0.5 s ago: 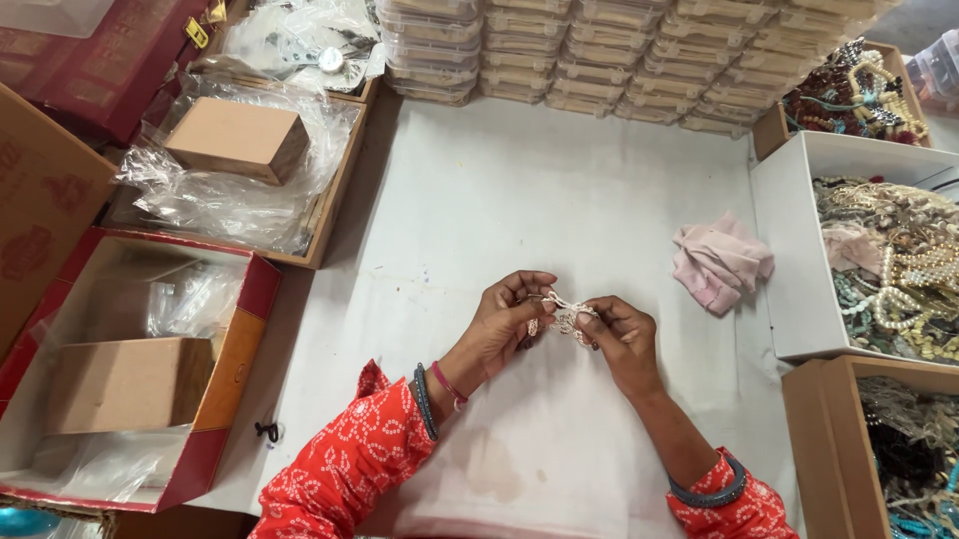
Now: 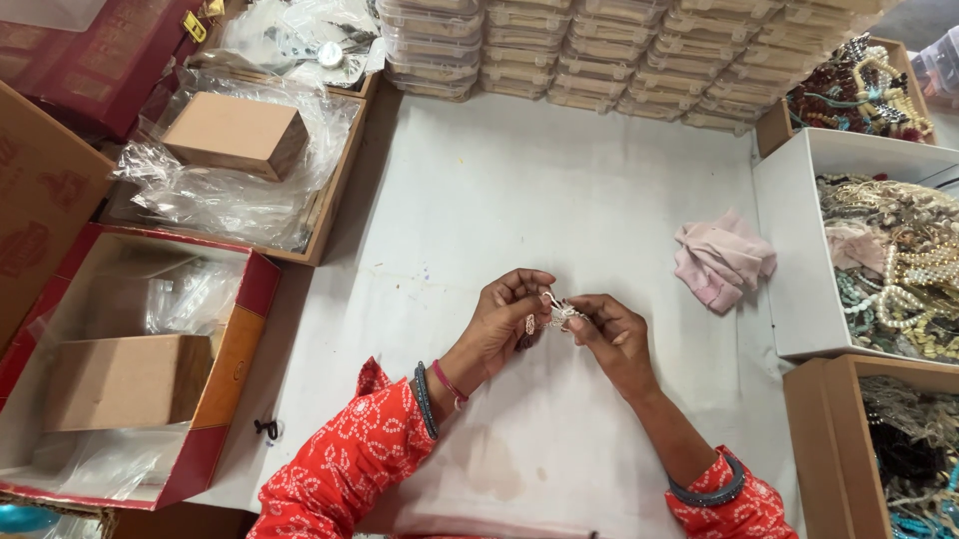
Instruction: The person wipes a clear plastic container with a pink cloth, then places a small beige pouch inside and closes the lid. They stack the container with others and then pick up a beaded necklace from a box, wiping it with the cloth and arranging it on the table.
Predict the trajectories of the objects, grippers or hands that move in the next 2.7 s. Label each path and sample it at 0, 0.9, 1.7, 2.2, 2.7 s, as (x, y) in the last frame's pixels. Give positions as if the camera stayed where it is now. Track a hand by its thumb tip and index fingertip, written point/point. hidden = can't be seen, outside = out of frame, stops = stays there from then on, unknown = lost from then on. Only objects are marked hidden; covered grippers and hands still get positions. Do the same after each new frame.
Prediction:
white beaded necklace with dark cord: (560, 313) (563, 318) (560, 316) (566, 319) (573, 295)
left hand: (547, 298)/(550, 281) (552, 311)/(554, 291) (552, 308)/(562, 286) (567, 316)/(562, 309) (527, 254)/(529, 254)
right hand: (574, 319)/(570, 304) (571, 314)/(570, 318) (563, 319)/(562, 305) (572, 316)/(573, 303) (598, 304)/(601, 290)

